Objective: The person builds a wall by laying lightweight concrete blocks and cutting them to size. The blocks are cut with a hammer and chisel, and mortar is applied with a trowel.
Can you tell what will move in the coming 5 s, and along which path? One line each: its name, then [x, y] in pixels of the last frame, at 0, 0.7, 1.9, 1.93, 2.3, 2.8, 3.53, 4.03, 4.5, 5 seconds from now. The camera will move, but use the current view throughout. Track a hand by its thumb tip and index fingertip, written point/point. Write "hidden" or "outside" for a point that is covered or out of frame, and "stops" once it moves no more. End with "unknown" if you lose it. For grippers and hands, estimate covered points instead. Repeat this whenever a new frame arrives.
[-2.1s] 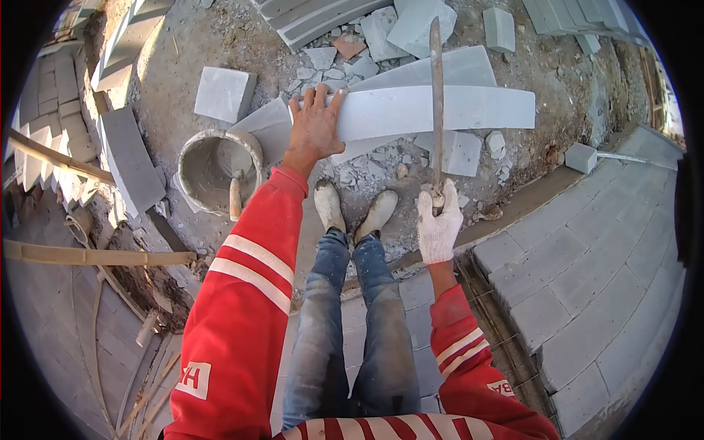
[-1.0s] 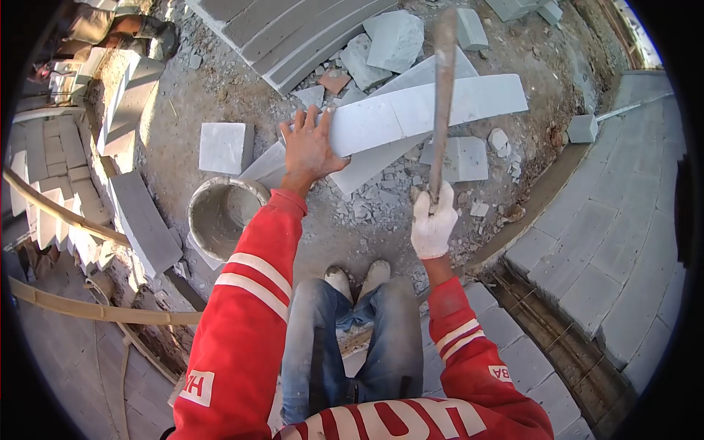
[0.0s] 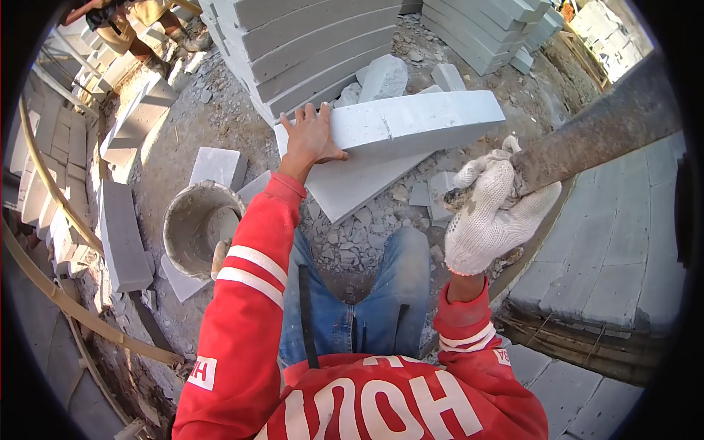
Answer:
rusty machete: [583, 137] [560, 71] [643, 163] [632, 165] [422, 80] [391, 127] [393, 130] [672, 189] [482, 63] [398, 121]
right hand: [478, 160]/[501, 142] [477, 128]/[486, 121] [578, 138]/[578, 126] [540, 138]/[544, 127] [428, 149]/[433, 154] [403, 186]/[410, 187] [395, 189]/[401, 185] [615, 141]/[610, 124] [461, 124]/[466, 122] [406, 180]/[412, 179]

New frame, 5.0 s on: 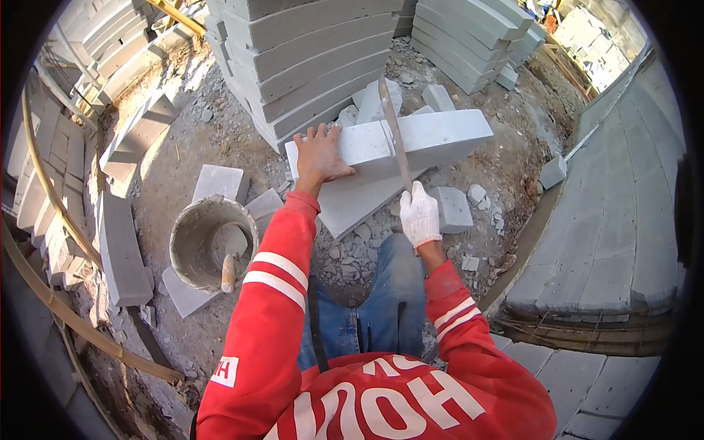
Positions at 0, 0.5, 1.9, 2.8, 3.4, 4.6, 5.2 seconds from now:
rusty machete: [397, 140] [392, 145] [493, 148] [397, 124] [387, 141] [592, 153] [387, 133]
left hand: [347, 177]/[336, 132] [349, 174]/[337, 128] [335, 167]/[332, 121] [343, 161]/[339, 112] [344, 157]/[329, 114] stops
right hand: [406, 193]/[411, 192] [395, 200]/[402, 196] [425, 191]/[434, 183] [402, 178]/[407, 181] [391, 191]/[397, 191] [634, 123]/[615, 103] [398, 185]/[403, 186]

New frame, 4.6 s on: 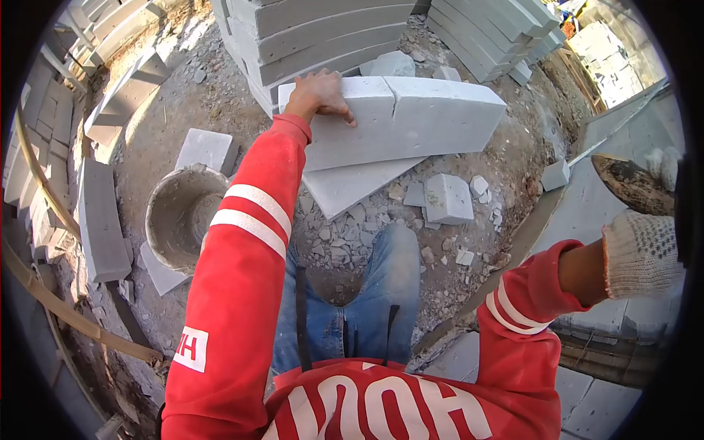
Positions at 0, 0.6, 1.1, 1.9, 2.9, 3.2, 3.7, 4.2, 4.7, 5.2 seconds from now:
rusty machete: [649, 189] [400, 109] [400, 108] [396, 116] [537, 84] [530, 88] [668, 145] [449, 82] [394, 110] [579, 136]

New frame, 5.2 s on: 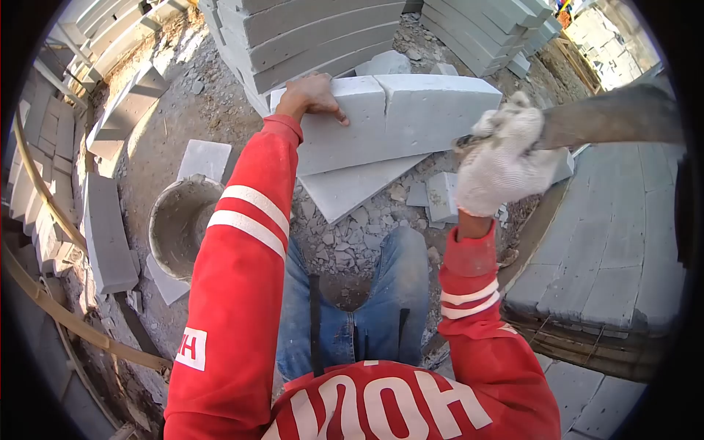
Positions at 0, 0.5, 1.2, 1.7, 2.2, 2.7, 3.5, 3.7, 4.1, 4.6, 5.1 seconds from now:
rusty machete: [577, 123] [657, 148] [642, 150] [438, 94] [490, 125] [499, 214] [464, 250] [464, 250] [464, 250] [464, 250] hidden
long grey concrete block: [383, 119] [385, 120] [385, 120] [385, 122] [385, 122] [409, 134] [371, 137] [360, 136] stops
short grey concrete block piece with a rough edge: hidden hidden hidden hidden hidden [472, 131] [461, 130] [461, 137] [480, 191] [461, 229] [435, 243]
left hand: [341, 128]/[328, 87] [343, 131]/[329, 85] [343, 129]/[328, 86] [342, 126]/[328, 85] [343, 136]/[328, 87] [343, 157]/[333, 100] [343, 160]/[335, 105] stops
right hand: [482, 131]/[476, 127] [580, 110]/[565, 104] [576, 114]/[561, 112] [434, 166]/[437, 169] [442, 180]/[437, 184] [464, 238]/[464, 243] [477, 140]/[459, 96] [477, 155]/[472, 108] [488, 201]/[512, 166] [468, 235]/[496, 216] [436, 253]/[476, 232]

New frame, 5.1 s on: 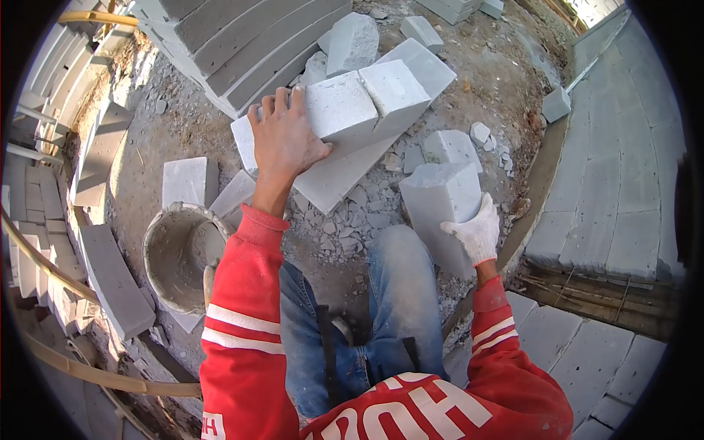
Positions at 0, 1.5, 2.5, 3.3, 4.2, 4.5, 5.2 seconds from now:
long grey concrete block: [336, 117] [325, 148] stops

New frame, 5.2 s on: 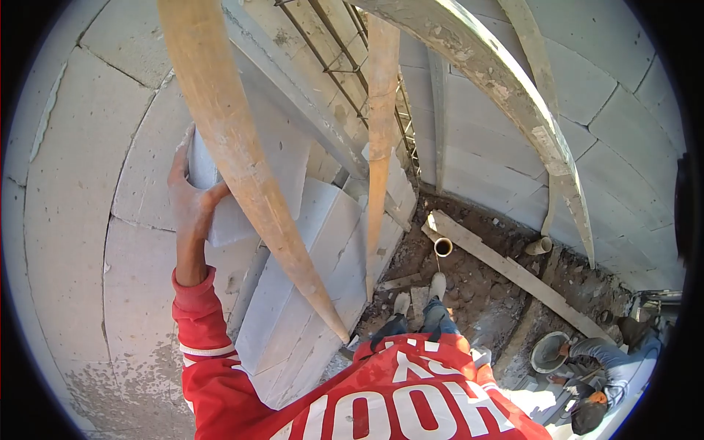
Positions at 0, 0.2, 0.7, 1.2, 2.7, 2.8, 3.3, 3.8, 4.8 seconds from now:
short grey concrete block piece with a rough edge: [251, 176] [268, 153] [302, 131] [315, 115] [178, 245] [163, 276] [248, 399] [339, 418] outside
left hand: [235, 176]/[200, 133] [256, 162]/[231, 135] [300, 139]/[266, 104] [305, 114]/[285, 86] [197, 279]/[134, 228] [186, 315]/[119, 268] outside/[226, 423] [352, 438]/[350, 428] outside
right hand: [471, 342]/[471, 344] [471, 336]/[471, 337] [473, 336]/[473, 337] [477, 336]/[477, 336] [443, 301]/[447, 303] [394, 315]/[398, 313] [298, 381]/[280, 358] [318, 400]/[327, 391] outside

